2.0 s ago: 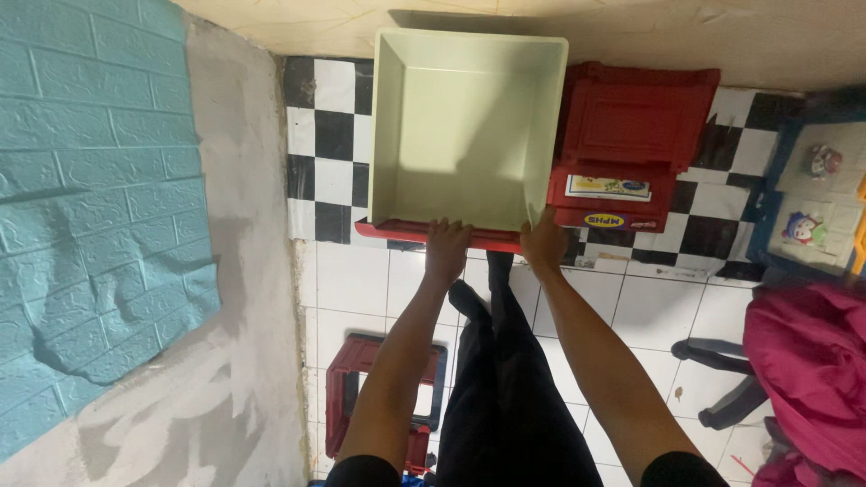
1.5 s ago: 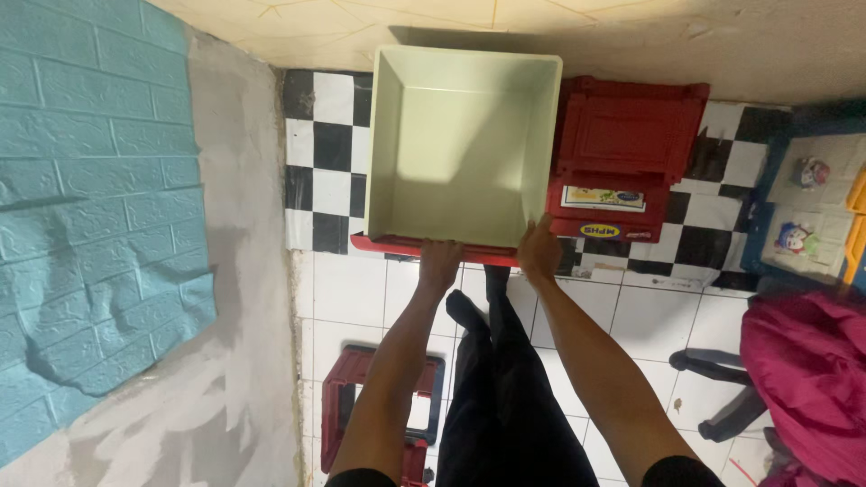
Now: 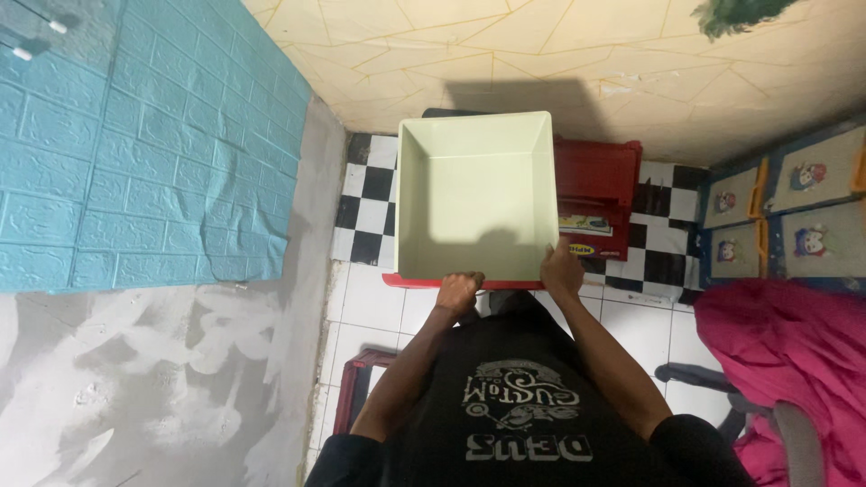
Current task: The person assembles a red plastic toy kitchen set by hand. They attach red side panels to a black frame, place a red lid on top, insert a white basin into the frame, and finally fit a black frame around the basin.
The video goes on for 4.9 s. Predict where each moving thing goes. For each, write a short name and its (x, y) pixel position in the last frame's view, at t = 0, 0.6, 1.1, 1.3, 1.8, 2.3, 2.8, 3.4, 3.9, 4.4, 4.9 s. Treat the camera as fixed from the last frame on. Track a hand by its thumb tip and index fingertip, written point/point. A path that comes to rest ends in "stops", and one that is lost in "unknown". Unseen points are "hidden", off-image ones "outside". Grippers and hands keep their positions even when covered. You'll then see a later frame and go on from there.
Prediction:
cream plastic drawer with red front: (476, 200) (478, 196) (465, 225) (462, 249) (463, 318) (487, 414) (496, 469) outside outside (442, 480) (437, 445)
left hand: (470, 286)/(478, 283) (493, 290)/(501, 283) (521, 303)/(524, 294) (532, 312)/(530, 309) (551, 365)/(549, 360) (588, 441)/(588, 434) (603, 467)/(600, 466) outside outside outside (501, 465)/(492, 461)
right hand: (547, 246)/(556, 246) (561, 230)/(573, 224) (557, 222)/(562, 217) (551, 230)/(555, 222) (542, 273)/(542, 264) (551, 344)/(545, 331) (537, 379)/(530, 366) (532, 445)/(528, 429) (523, 468)/(519, 452) (490, 452)/(485, 440) (477, 419)/(478, 409)

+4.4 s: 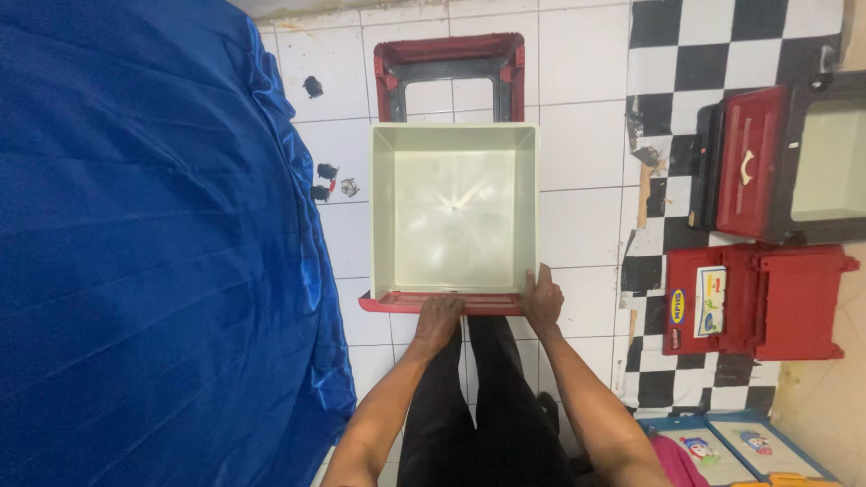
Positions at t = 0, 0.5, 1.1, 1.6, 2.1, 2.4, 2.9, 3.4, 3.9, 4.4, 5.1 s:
cream plastic drawer with red front: (453, 216) (453, 191) (456, 185) (456, 172) (454, 163) (454, 154) (453, 145) (452, 122) (451, 116) (453, 113) (450, 107)
left hand: (453, 312)/(461, 302) (460, 278)/(460, 266) (457, 265)/(461, 256) (456, 248)/(462, 239) (457, 242)/(460, 232) (457, 234)/(462, 223) (451, 227)/(457, 211) (448, 204)/(455, 190) (448, 199)/(457, 184) (416, 187)/(435, 160) (411, 187)/(409, 158)
right hand: (525, 276)/(533, 265) (516, 240)/(523, 238) (512, 228)/(517, 226) (511, 215)/(516, 212) (510, 208)/(515, 205) (510, 197)/(515, 193) (479, 225)/(475, 213) (479, 198)/(476, 192) (480, 191)/(476, 185) (491, 192)/(499, 159) (496, 182)/(507, 152)

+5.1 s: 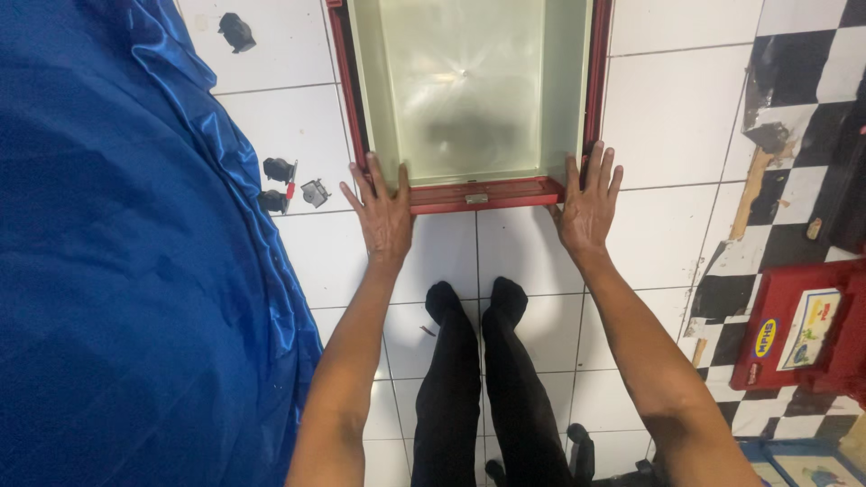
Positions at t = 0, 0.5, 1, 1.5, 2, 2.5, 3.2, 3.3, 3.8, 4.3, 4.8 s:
left hand: (406, 216)/(402, 169) (466, 243)/(446, 198) (514, 399)/(467, 346) outside unknown
right hand: (545, 204)/(569, 158) (524, 237)/(540, 193) (536, 375)/(579, 326) outside outside unknown

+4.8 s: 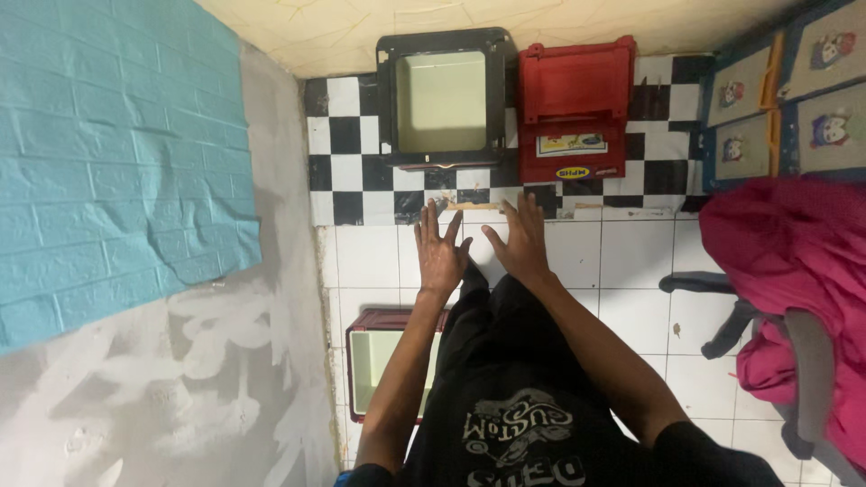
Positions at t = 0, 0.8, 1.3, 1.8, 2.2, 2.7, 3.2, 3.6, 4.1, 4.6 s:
black square plastic frame: (442, 99) (442, 99) (440, 100) (439, 101) (436, 98) (439, 112) (444, 128) (450, 135) (447, 143) (431, 163)
left hand: (470, 241)/(459, 213) (475, 189)/(469, 164) (466, 171)/(460, 141) (461, 168)/(457, 153) (464, 162)/(460, 144) (474, 180)/(462, 163) (476, 211)/(455, 182) (493, 234)/(465, 209) (498, 252)/(470, 225) (501, 269)/(469, 244)
right hand: (485, 229)/(505, 201) (484, 165)/(504, 147) (483, 147)/(511, 135) (486, 140)/(503, 130) (485, 132)/(507, 121) (493, 146)/(511, 132) (508, 169)/(533, 154) (528, 176)/(550, 163) (538, 191)/(586, 160) (532, 202)/(573, 165)

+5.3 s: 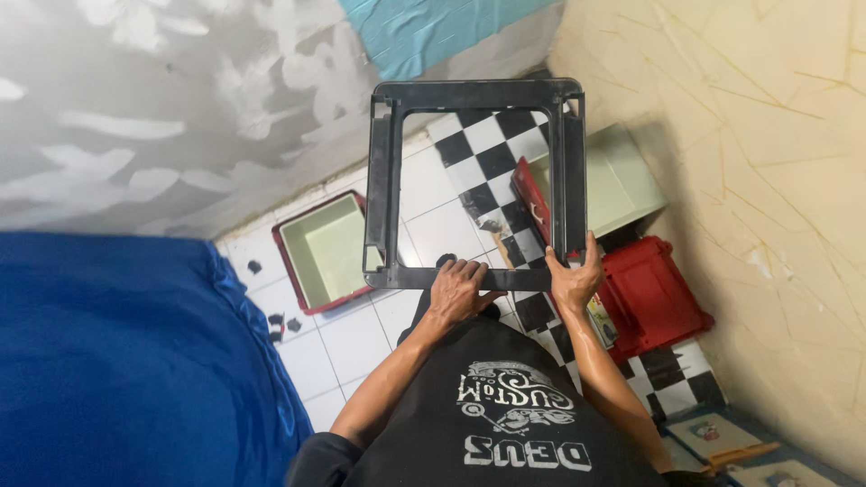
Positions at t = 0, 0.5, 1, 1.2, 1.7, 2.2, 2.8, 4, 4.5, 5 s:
black square plastic frame: (475, 185) (394, 242) (331, 329) (311, 354) (285, 337) (276, 304) (286, 278) (322, 251) stops
left hand: (504, 295)/(482, 271) (454, 335)/(428, 317) (394, 418)/(368, 407) (375, 441)/(350, 428) (333, 418)/(312, 400) (299, 383)/(290, 359) (307, 343)/(302, 323) (343, 300)/(338, 286) (346, 300)/(341, 287) (351, 301)/(345, 287)
right hand: (548, 249)/(590, 230) (481, 273)/(509, 241) (415, 348)/(439, 314) (393, 373)/(414, 338) (358, 354)/(378, 322) (341, 326)/(365, 302) (333, 300)/(348, 280) (359, 267)/(372, 251) (368, 269)/(379, 251) (368, 269)/(379, 252)

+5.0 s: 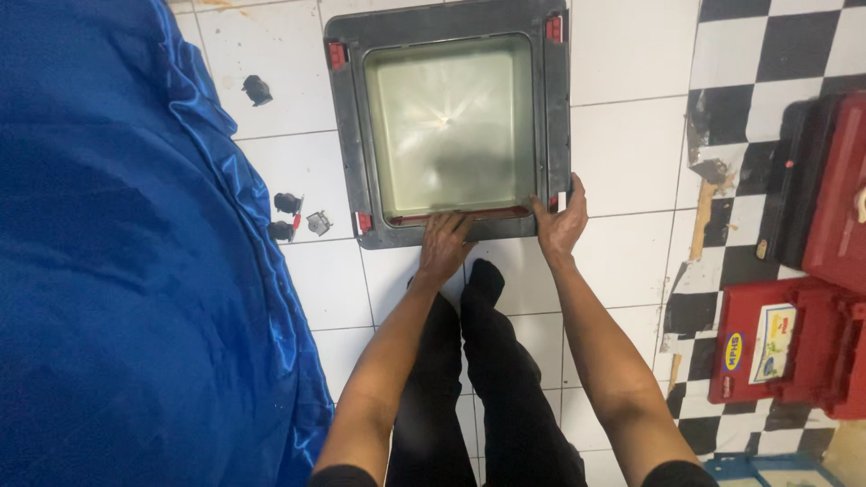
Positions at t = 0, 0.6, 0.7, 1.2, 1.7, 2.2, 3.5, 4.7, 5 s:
left hand: (473, 245)/(470, 215) (473, 237)/(470, 209) (473, 238)/(472, 208) (452, 231)/(419, 199) (444, 246)/(410, 214) (424, 368)/(399, 314) unknown
right hand: (532, 196)/(574, 172) (540, 211)/(566, 194) (539, 212)/(564, 195) (493, 224)/(549, 185) (497, 232)/(556, 194) (528, 316)/(592, 266) unknown

